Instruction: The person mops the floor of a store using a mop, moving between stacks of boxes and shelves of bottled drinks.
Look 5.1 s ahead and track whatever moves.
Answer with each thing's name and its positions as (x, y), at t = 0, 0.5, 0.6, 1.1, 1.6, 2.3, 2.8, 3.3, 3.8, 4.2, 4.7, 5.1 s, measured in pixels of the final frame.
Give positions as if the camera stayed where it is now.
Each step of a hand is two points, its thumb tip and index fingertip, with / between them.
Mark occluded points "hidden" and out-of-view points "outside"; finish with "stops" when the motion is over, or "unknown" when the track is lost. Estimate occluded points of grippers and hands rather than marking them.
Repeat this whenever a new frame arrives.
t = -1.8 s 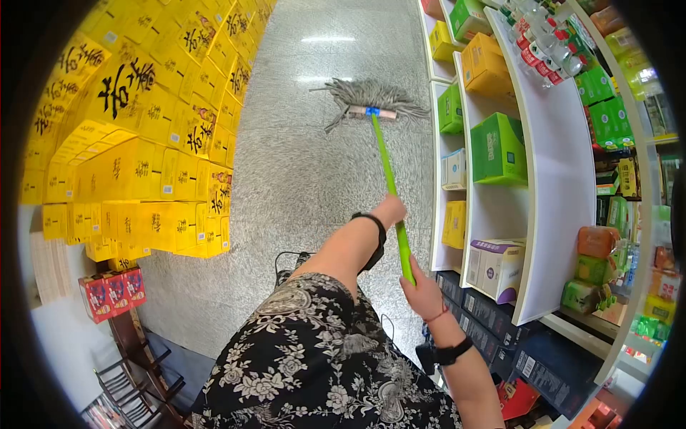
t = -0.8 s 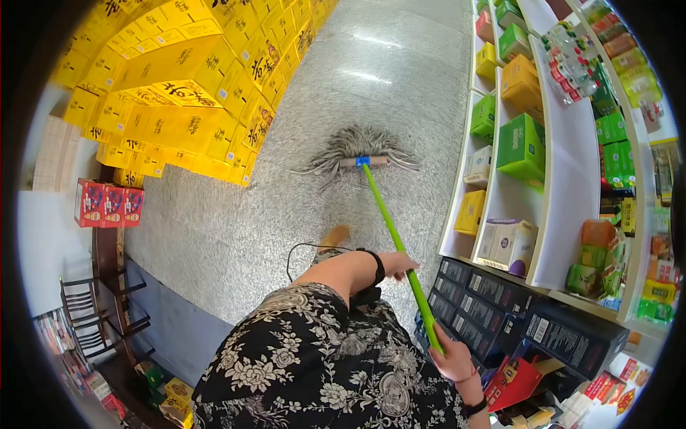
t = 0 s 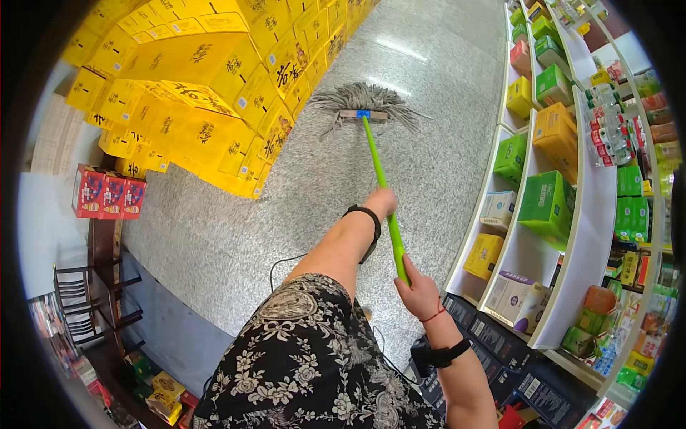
string mop with green handle: (378, 169) (365, 291) (363, 316) (348, 344) (298, 244) (281, 312) (272, 399) (215, 361) (163, 304) (177, 331) (212, 388) (183, 355)
left hand: (389, 204)/(385, 203) (398, 326)/(391, 330) (398, 348)/(391, 352) (382, 374)/(375, 376) (327, 271)/(326, 267) (315, 332)/(309, 325) (311, 407)/(304, 406) (260, 365)/(260, 367) (195, 305)/(198, 303) (219, 340)/(220, 339) (255, 399)/(258, 401) (227, 373)/(230, 375)
right hand: (398, 282)/(408, 256) (409, 410)/(416, 389) (410, 428)/(417, 409) outside (311, 362)/(323, 342) (301, 422)/(310, 406) outside outside (190, 373)/(186, 356) (219, 410)/(212, 394) outside outside/(229, 425)

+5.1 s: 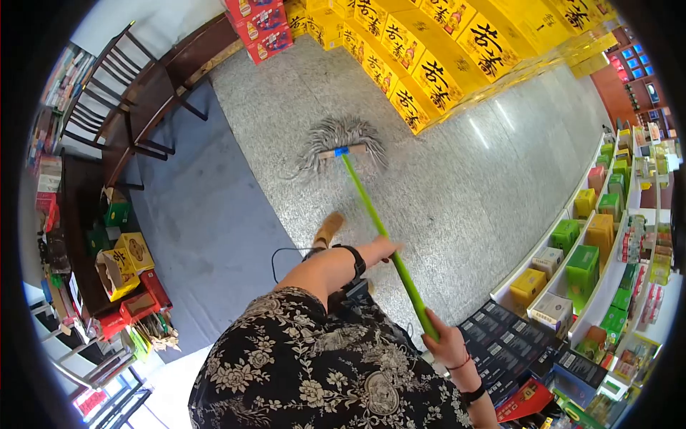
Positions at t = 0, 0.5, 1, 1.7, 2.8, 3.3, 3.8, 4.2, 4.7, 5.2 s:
string mop with green handle: (368, 202) (330, 92) (326, 100) (327, 208) (274, 64) (260, 124) (261, 179) (214, 118) (193, 74) (196, 90)
left hand: (405, 255)/(396, 260) (357, 125)/(351, 129) (351, 138)/(345, 141) (371, 250)/(365, 260) (297, 89)/(294, 94) (306, 163)/(298, 170) (304, 218)/(299, 224) (252, 147)/(250, 155) (216, 87)/(218, 93) (223, 119)/(224, 116)
right hand: (427, 343)/(432, 317) (364, 162)/(371, 142) (350, 179)/(358, 156) (388, 349)/(392, 318) (286, 107)/(295, 91) (299, 216)/(304, 185) unknown

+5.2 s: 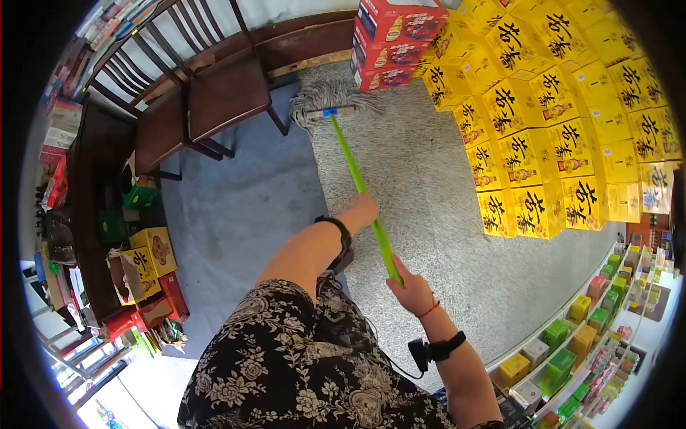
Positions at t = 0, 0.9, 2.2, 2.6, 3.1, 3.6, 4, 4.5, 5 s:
string mop with green handle: (352, 164) (370, 373) (366, 309) (422, 268) (393, 298) (328, 361) (354, 378) (442, 367) (433, 384)
left hand: (370, 214)/(367, 205) (387, 393)/(380, 388) (311, 391)/(310, 382) (387, 347)/(383, 340) (326, 383)/(326, 369) outside/(258, 416) outside/(282, 418) (393, 418)/(393, 411) outside/(385, 424)
right hand: (390, 282)/(397, 255) outside/(388, 418) (315, 318)/(318, 316) (382, 273)/(382, 268) (344, 317)/(350, 307) (266, 368)/(271, 368) (299, 387)/(300, 387) (407, 363)/(405, 360) (399, 378)/(402, 371)

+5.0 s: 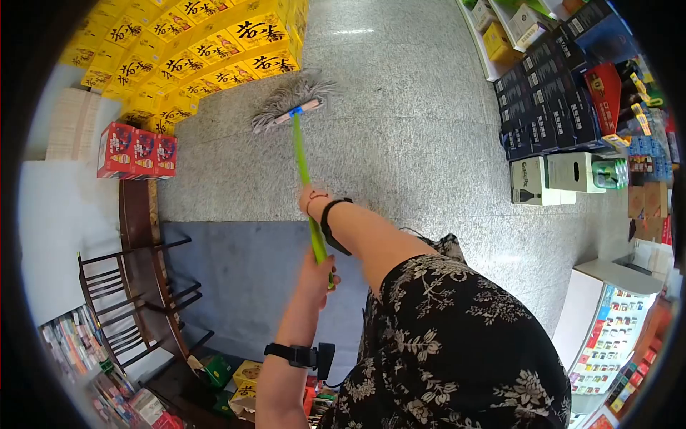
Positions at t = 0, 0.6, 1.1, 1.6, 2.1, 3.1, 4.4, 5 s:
string mop with green handle: (302, 165) (358, 300) (387, 274) (472, 180) (474, 206) (502, 311) (541, 285) (521, 351)
left hand: (332, 260)/(327, 254) (357, 419)/(347, 401) (382, 392)/(370, 374) (490, 263)/(481, 255) (481, 313)/(470, 299) (489, 405)/(478, 395) (530, 367)/(517, 360) (516, 416)/(507, 411)
right hand: (308, 205)/(310, 199) (350, 364)/(349, 357) (376, 335)/(380, 332) (454, 212)/(452, 208) (447, 246)/(448, 248) (475, 363)/(479, 358) (514, 329)/(518, 325) (504, 392)/(509, 385)

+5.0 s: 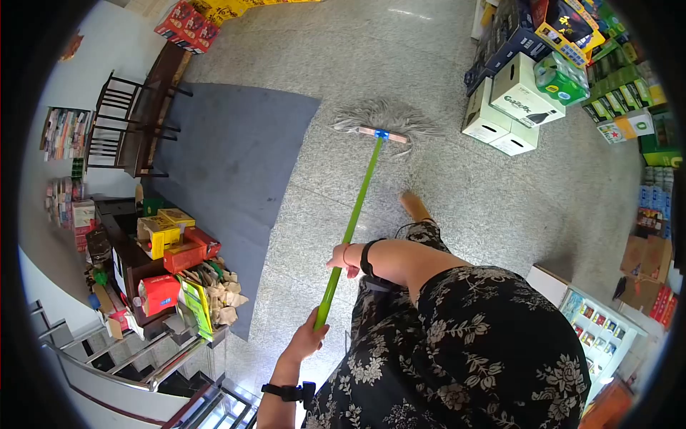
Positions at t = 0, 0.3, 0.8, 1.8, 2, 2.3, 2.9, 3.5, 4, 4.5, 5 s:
string mop with green handle: (363, 190) (383, 152) (423, 104) (426, 131) (427, 131) (427, 129) (418, 127) (383, 233) (401, 173) (411, 107) (392, 197)
left hand: (329, 329)/(321, 308) (361, 280)/(348, 259) (430, 164)/(420, 146) (594, 169)/(613, 176) (552, 188)/(548, 191) (624, 154)/(625, 120) (429, 238)/(412, 234) (374, 364)/(371, 358) (400, 285)/(394, 284) (414, 183)/(408, 189) (403, 323)/(398, 319)
right hand: (326, 263)/(344, 267) (350, 221)/(359, 220) (418, 139)/(426, 125) (427, 194)/(434, 170) (430, 193)/(436, 171) (428, 191)/(435, 167) (401, 199)/(415, 174) (359, 316)/(375, 289) (382, 234)/(388, 235) (395, 148)/(403, 141) (384, 270)/(394, 269)

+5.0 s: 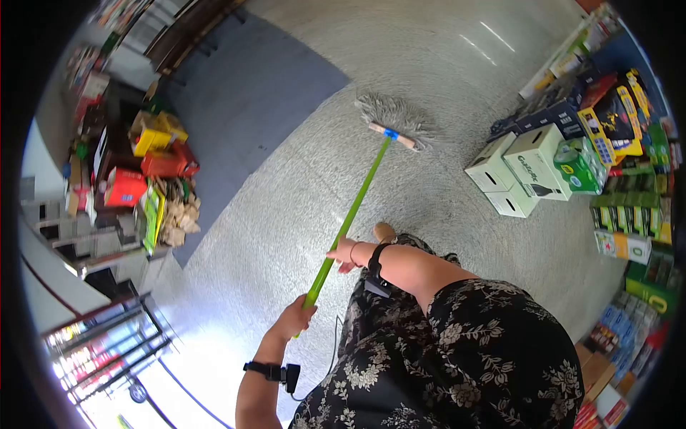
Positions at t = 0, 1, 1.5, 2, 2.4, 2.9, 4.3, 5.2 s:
string mop with green handle: (363, 189) (290, 266) (290, 204) (278, 266) (273, 344) (261, 371) (251, 387) (222, 376)
left hand: (316, 309)/(314, 303) (285, 372)/(283, 368) (276, 286)/(274, 287) (270, 359)/(271, 354) outside/(290, 424) outside outside (251, 427)/(253, 427)
right hand: (325, 253)/(335, 257) (283, 309)/(296, 307) (293, 229)/(295, 236) (273, 305)/(284, 312) (289, 388)/(300, 386) (277, 410)/(290, 407) (271, 414)/(281, 411) (241, 397)/(250, 395)

